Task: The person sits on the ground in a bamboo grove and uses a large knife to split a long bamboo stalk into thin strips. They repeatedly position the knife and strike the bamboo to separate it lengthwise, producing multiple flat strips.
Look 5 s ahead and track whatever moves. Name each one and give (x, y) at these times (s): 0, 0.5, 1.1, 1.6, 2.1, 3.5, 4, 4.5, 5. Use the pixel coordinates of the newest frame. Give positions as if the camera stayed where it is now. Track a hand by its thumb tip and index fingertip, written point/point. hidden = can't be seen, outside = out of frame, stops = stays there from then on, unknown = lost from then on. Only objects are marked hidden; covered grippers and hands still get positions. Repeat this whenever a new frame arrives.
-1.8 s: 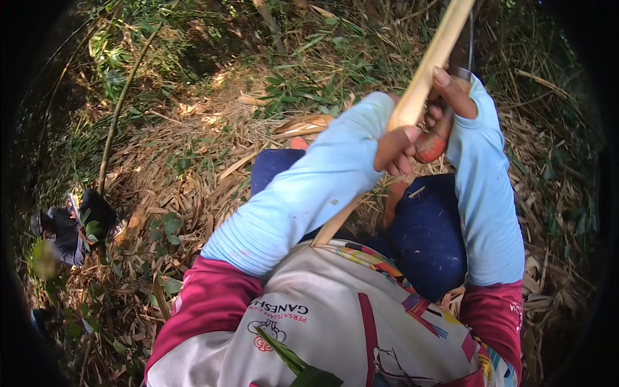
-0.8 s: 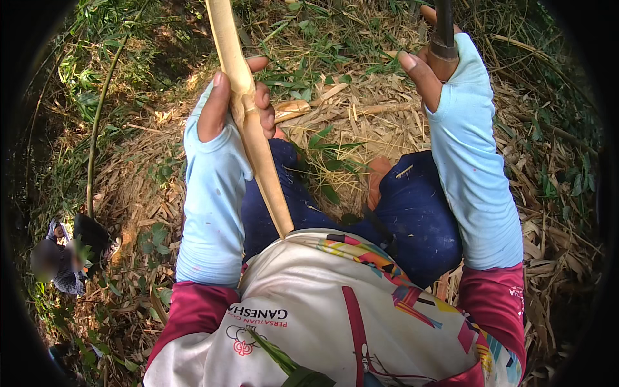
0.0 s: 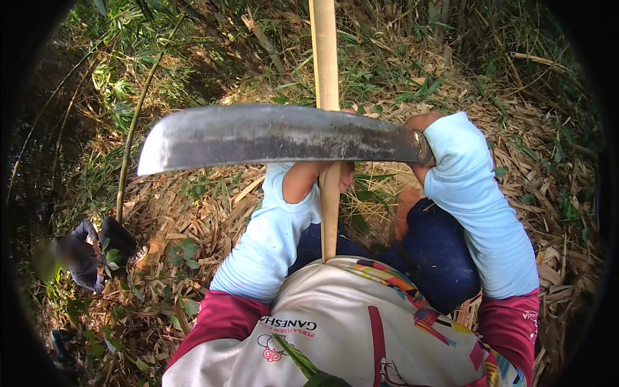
large knife with wooden handle: (314, 135) (325, 170) (322, 175) (321, 172) (320, 172) (323, 175) (324, 155) (327, 141) (333, 138)
long flat bamboo strip: (327, 92) (346, 109) (344, 114) (349, 119) (351, 120) (355, 124) (356, 118) (360, 112) (365, 113)
left hand: (332, 140)/(349, 119) (363, 200)/(353, 118) (366, 193)/(342, 119) (376, 188)/(350, 121) (379, 189)/(349, 132) (377, 189)/(360, 161) (378, 168)/(359, 145) (376, 154)/(379, 148) (377, 150)/(369, 162)
right hand: (415, 153)/(409, 132) (420, 169)/(403, 147) (414, 171)/(398, 149) (415, 173)/(399, 147) (416, 173)/(398, 146) (408, 168)/(402, 152) (416, 153)/(405, 131) (415, 152)/(406, 138) (420, 144)/(415, 134)

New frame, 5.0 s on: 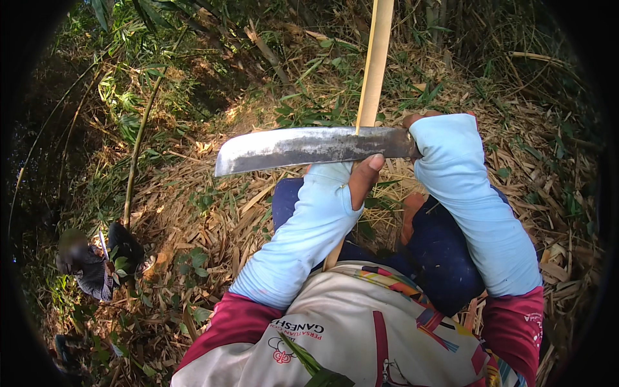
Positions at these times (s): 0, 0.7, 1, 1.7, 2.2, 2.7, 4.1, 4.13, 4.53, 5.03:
large knife with wooden handle: (337, 145) (424, 13) (476, 24) (332, 98) (310, 181) (318, 181) (372, 43) (373, 39) outside (340, 102)
long flat bamboo strip: (366, 121) (391, 143) (379, 129) (340, 123) (334, 126) (345, 127) (382, 113) (383, 113) (403, 115) (368, 81)
left hand: (378, 155)/(372, 167) (395, 171)/(384, 183) (384, 167)/(385, 166) (359, 177)/(358, 128) (373, 194)/(345, 125) (378, 189)/(357, 140) (382, 178)/(373, 172) (383, 179)/(373, 173) (388, 184)/(383, 180) (363, 157)/(363, 128)
right hand: (420, 148)/(414, 138) (476, 71)/(474, 61) (481, 72)/(495, 69) (408, 123)/(408, 103) (390, 165)/(384, 154) (397, 162)/(390, 154) (451, 79)/(450, 71) (452, 78)/(451, 68) (491, 53)/(496, 47) (428, 127)/(423, 107)

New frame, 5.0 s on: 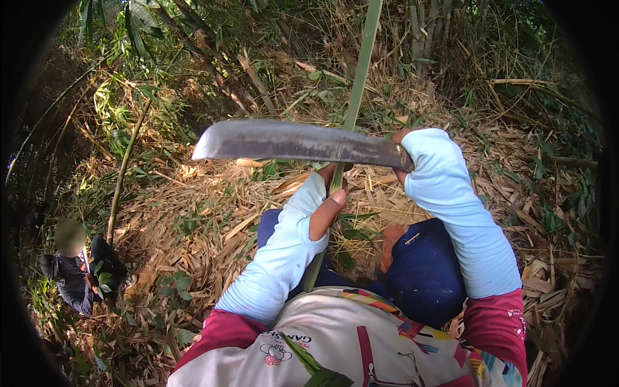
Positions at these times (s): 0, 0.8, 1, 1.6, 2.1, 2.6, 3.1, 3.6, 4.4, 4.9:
large knife with wooden handle: (324, 144) (307, 207) (308, 204) (313, 191) (361, 77) (487, 51) (420, 75) (369, 124) (364, 110) (294, 179)
long flat bamboo strip: (349, 126) (339, 157) (340, 157) (341, 152) (374, 154) (383, 142) (317, 159) (266, 177) (271, 178) (278, 161)
left hand: (343, 195)/(344, 167) (366, 214)/(334, 161) (360, 210)/(341, 169) (361, 199)/(345, 178) (374, 207)/(356, 195) (371, 201)/(369, 196) (314, 191)/(329, 168) (281, 207)/(286, 184) (288, 207)/(287, 189) (302, 219)/(296, 185)
right hand: (402, 166)/(397, 149) (383, 192)/(379, 184) (384, 189)/(381, 182) (384, 179)/(383, 171) (427, 124)/(427, 104) (467, 86)/(478, 79) (408, 136)/(415, 120) (370, 181)/(373, 161) (369, 182)/(372, 159) (361, 202)/(360, 186)

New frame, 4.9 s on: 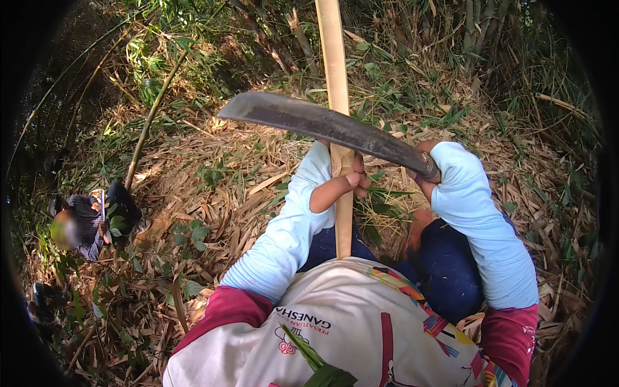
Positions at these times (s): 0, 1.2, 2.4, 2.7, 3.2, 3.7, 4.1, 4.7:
large knife with wooden handle: (353, 134) (349, 182) (348, 180) (351, 180) (351, 176) (349, 169) (346, 175) (345, 174)
long flat bamboo strip: (339, 111) (395, 143) (395, 143) (395, 143) (394, 140) stops
left hand: (356, 177)/(353, 141) (414, 205)/(385, 148) (411, 199)/(406, 170) (409, 201)/(403, 171) (409, 196)/(397, 173) (405, 192)/(398, 168) (409, 195)/(392, 157) (411, 195)/(393, 166)
right hand: (418, 173)/(420, 156) (433, 198)/(425, 165) (430, 199)/(424, 166) (431, 179)/(427, 165) (431, 178)/(427, 164) (430, 183)/(422, 162) (430, 189)/(420, 165) (433, 197)/(423, 162)

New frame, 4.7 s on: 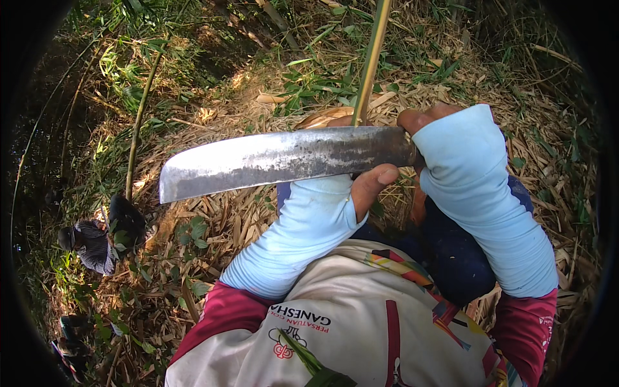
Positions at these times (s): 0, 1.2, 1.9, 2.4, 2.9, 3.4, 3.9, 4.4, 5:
large knife with wooden handle: (317, 154) (317, 148) (318, 144) (319, 149) (321, 153) (320, 121) (329, 112) (340, 99) (385, 32)
long flat bamboo strip: (363, 103) (365, 100) (368, 101) (365, 100) (372, 102) (366, 89) (370, 86) (372, 79) (378, 107)
left hand: (397, 171)/(372, 136) (394, 163)/(369, 136) (396, 160)/(377, 131) (397, 163)/(376, 116) (397, 166)/(378, 142) (397, 130)/(372, 107) (383, 120)/(385, 109) (389, 109)/(382, 109) (378, 140)/(367, 150)
right hand: (429, 167)/(410, 126) (418, 144)/(406, 123) (420, 143)/(408, 126) (416, 144)/(403, 127) (415, 141)/(404, 126) (413, 116)/(410, 108) (412, 119)/(410, 119) (425, 112)/(416, 101) (459, 83)/(455, 74)

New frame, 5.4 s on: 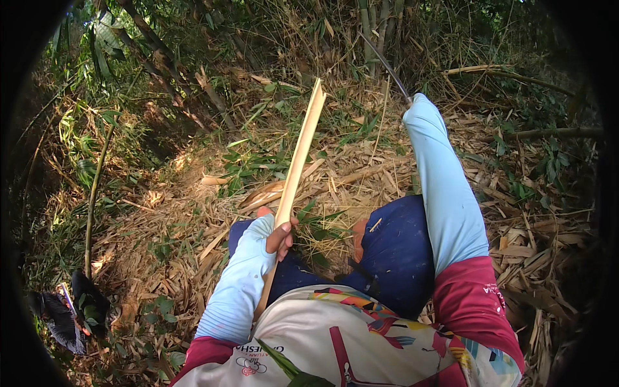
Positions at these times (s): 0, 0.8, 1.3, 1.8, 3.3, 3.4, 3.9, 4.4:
large knife with wooden handle: (393, 74) (282, 140) (272, 196) (272, 199) (271, 195) (271, 196) (276, 180) (284, 163)
long flat bamboo strip: (288, 195) (289, 134) (299, 150) (302, 156) (299, 157) (300, 157) (301, 159) (299, 176)
left hand: (293, 222)/(297, 220) (302, 184)/(305, 152) (325, 197)/(305, 156) (326, 199)/(306, 171) (326, 197)/(298, 154) (326, 196)/(299, 157) (325, 184)/(309, 170) (319, 178)/(305, 169)
right hand: (412, 109)/(415, 107) (343, 164)/(342, 149) (340, 183)/(339, 181) (340, 183)/(337, 179) (336, 192)/(328, 172) (338, 189)/(327, 170) (343, 174)/(338, 162) (350, 164)/(347, 158)

